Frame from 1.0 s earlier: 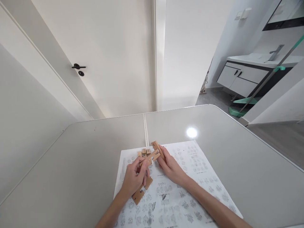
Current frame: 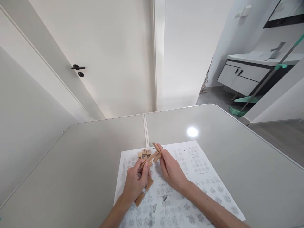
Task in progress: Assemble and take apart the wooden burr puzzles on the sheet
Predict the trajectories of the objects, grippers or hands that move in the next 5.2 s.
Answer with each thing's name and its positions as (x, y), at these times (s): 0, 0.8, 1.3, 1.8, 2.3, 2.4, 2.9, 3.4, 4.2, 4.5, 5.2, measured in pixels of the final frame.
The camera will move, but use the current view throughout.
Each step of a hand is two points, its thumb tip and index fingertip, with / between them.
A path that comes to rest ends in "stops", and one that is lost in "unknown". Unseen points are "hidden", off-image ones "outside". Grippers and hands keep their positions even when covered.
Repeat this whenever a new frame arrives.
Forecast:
flat brown slotted wooden puzzle piece: (152, 158) (151, 161) (156, 159) (152, 154) (149, 155) (149, 155) (149, 155) (133, 148) (135, 149) (139, 148) (146, 150)
flat brown slotted wooden puzzle piece: (158, 150) (157, 153) (150, 159) (150, 159) (146, 159) (146, 160) (146, 160) (133, 153) (135, 155) (138, 154) (141, 156)
flat brown notched wooden puzzle piece: (143, 193) (143, 193) (143, 193) (143, 193) (143, 193) (143, 193) (143, 193) (142, 193) (144, 180) (155, 159) (153, 158)
left hand: (148, 163)/(150, 168) (148, 163)/(150, 169) (151, 164)/(152, 170) (147, 162)/(151, 165) (144, 161)/(147, 168) (145, 161)/(147, 169) (146, 162)/(150, 166) (132, 155)/(134, 164) (137, 157)/(141, 162) (140, 158)/(145, 161) (145, 162)/(151, 164)
right hand: (161, 159)/(156, 144) (160, 160)/(154, 146) (155, 170)/(149, 153) (156, 167)/(152, 152) (158, 168)/(150, 162) (158, 168)/(150, 163) (157, 168)/(150, 161) (146, 194)/(143, 181) (152, 174)/(156, 184) (163, 154)/(158, 158) (162, 156)/(155, 155)

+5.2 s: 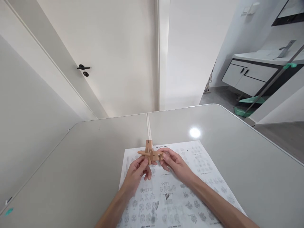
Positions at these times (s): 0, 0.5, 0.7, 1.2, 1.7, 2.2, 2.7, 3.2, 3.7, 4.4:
flat brown slotted wooden puzzle piece: (149, 148) (152, 152) (153, 156) (158, 163) (159, 159) (181, 140) stops
flat brown slotted wooden puzzle piece: (144, 153) (150, 158) (152, 163) (154, 165) (156, 159) (178, 140) stops
flat brown notched wooden puzzle piece: (156, 155) (156, 158) (158, 163) (161, 163) (160, 157) (182, 140) stops
pale notched wooden puzzle block: (142, 157) (142, 157) (142, 157) (142, 157) (142, 157) (142, 157) (143, 158) (145, 160) (143, 163) (137, 163)
pale notched wooden puzzle block: (150, 157) (150, 157) (150, 157) (150, 157) (150, 157) (150, 157) (150, 157) (153, 161) (152, 163) (155, 161)
left hand: (148, 159)/(153, 162) (152, 163)/(158, 169) (155, 167)/(160, 175) (159, 172)/(164, 178) (161, 170)/(165, 178) (153, 165)/(154, 171) (154, 164)/(150, 149) (156, 165)/(153, 150) (150, 171)/(148, 153) (134, 149)/(146, 160)
right hand: (164, 154)/(158, 153) (162, 156)/(157, 155) (161, 157)/(157, 159) (162, 156)/(158, 158) (165, 151)/(161, 153) (188, 136)/(185, 139) (187, 136)/(186, 139) (176, 148)/(174, 143) (157, 168)/(153, 154) (159, 167)/(156, 150)

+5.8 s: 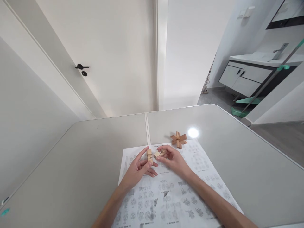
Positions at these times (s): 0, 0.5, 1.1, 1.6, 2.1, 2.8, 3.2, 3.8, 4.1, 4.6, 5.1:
pale notched wooden puzzle block: (150, 156) (150, 158) (152, 160) (152, 161) (152, 161) (150, 159) (148, 157) (133, 152) (136, 154) (140, 152) (139, 154)
pale notched wooden puzzle block: (159, 154) (155, 155) (152, 159) (152, 160) (152, 160) (152, 161) (152, 161) (150, 165) (154, 155) (156, 151) (157, 149)
left hand: (152, 161)/(148, 148) (152, 162)/(149, 150) (155, 166)/(152, 153) (156, 167)/(152, 153) (156, 168)/(152, 154) (154, 167)/(153, 156) (144, 164)/(149, 157) (136, 153)/(136, 154) (137, 157)/(135, 155) (151, 163)/(145, 158) (147, 159)/(149, 158)
right hand: (157, 156)/(158, 152) (160, 154)/(156, 152) (157, 158)/(157, 157) (157, 159)/(157, 158) (157, 160)/(157, 159) (159, 158)/(157, 161) (159, 158)/(157, 162) (155, 164)/(155, 163) (159, 156)/(160, 157) (162, 151)/(162, 153) (164, 150)/(163, 151)

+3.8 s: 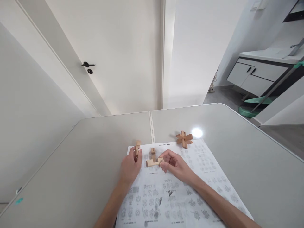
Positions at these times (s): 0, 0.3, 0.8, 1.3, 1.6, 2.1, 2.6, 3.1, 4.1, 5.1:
pale notched wooden puzzle block: (137, 149) (140, 151) (145, 149) (144, 151) (144, 151) (144, 151) (144, 151) (144, 151) (144, 151) (160, 159)
pale notched wooden puzzle block: (153, 154) (153, 154) (153, 154) (155, 157) (159, 162) (159, 164) (158, 166) (158, 165) (142, 149) (147, 153)
pale notched wooden puzzle block: (154, 162) (159, 153) (161, 149) (162, 147) (158, 160) (157, 161) (158, 159) (158, 158) (140, 146) (146, 150)
left hand: (140, 150)/(140, 151) (141, 154)/(139, 152) (155, 160)/(149, 156) (152, 156)/(154, 155) (152, 155)/(156, 155) (153, 157)/(158, 155) (154, 156)/(157, 153) (154, 158)/(157, 154) (147, 153)/(140, 143) (153, 157)/(147, 145)
right hand: (160, 162)/(160, 161) (164, 154)/(164, 155) (167, 149)/(167, 151) (169, 148)/(168, 149) (164, 157)/(161, 156) (163, 160)/(159, 157) (161, 159)/(160, 157) (160, 159)/(160, 158) (162, 155)/(161, 152) (160, 160)/(161, 161)

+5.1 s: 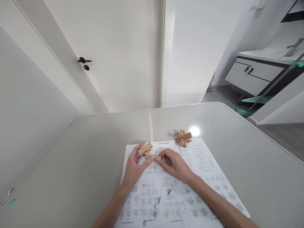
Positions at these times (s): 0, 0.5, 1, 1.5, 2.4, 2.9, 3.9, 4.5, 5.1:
pale notched wooden puzzle block: (160, 158) (158, 152) (160, 157) (162, 160) (159, 163) (157, 159) (156, 161) (156, 154) (156, 154)
pale notched wooden puzzle block: (146, 152) (151, 155) (152, 156) (155, 158) (157, 162) (157, 162) (157, 162) (157, 155) (157, 154)
pale notched wooden puzzle block: (144, 149) (148, 150) (150, 153) (153, 155) (157, 159) (155, 157) (155, 160) (156, 154) (157, 154)
left hand: (152, 156)/(145, 144) (155, 161)/(149, 146) (156, 163)/(151, 147) (156, 165)/(155, 149) (159, 169)/(159, 154) (162, 171)/(157, 151) (161, 171)/(159, 153) (158, 164)/(154, 148) (153, 158)/(152, 151)
right hand: (159, 160)/(160, 161) (164, 149)/(164, 153) (162, 157)/(158, 154) (163, 163)/(156, 157) (159, 167)/(157, 165) (160, 158)/(158, 154) (161, 158)/(169, 166) (161, 155)/(167, 165) (160, 155)/(165, 163)

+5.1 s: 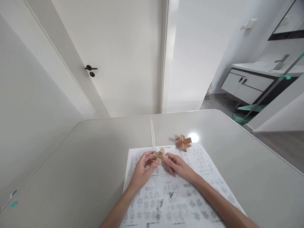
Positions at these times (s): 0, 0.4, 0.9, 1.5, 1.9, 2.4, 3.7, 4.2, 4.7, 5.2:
flat brown slotted wooden puzzle piece: (183, 142) (183, 142) (183, 142) (183, 142) (183, 142) (183, 142) (167, 149) (157, 156) stops
flat brown slotted wooden puzzle piece: (183, 142) (183, 142) (183, 142) (183, 142) (183, 142) (183, 142) (167, 149) (157, 156) stops
flat brown notched wooden puzzle piece: (185, 142) (185, 142) (185, 142) (185, 142) (185, 142) (185, 142) (168, 148) (158, 155) stops
pale notched wooden puzzle block: (161, 156) (165, 163) (172, 174) (195, 166) (203, 153) (200, 149) stops
pale notched wooden puzzle block: (161, 156) (165, 163) (172, 174) (195, 166) (203, 153) (200, 149) stops
pale notched wooden puzzle block: (161, 156) (165, 163) (172, 174) (195, 166) (203, 153) (200, 149) stops
left hand: (157, 160)/(156, 154) (163, 168)/(161, 156) (168, 178)/(170, 166) (170, 181)/(173, 173) (169, 179)/(173, 178) (170, 176)/(172, 178) (158, 162)/(158, 160) (150, 155)/(151, 158) (150, 152)/(151, 156) (151, 154)/(151, 155)
right hand: (164, 157)/(168, 166) (168, 166)/(171, 175) (175, 180)/(179, 187) (200, 172)/(203, 180) (207, 158)/(208, 163) (206, 154)/(206, 156) (173, 143)/(171, 146) (163, 150)/(161, 153) stops

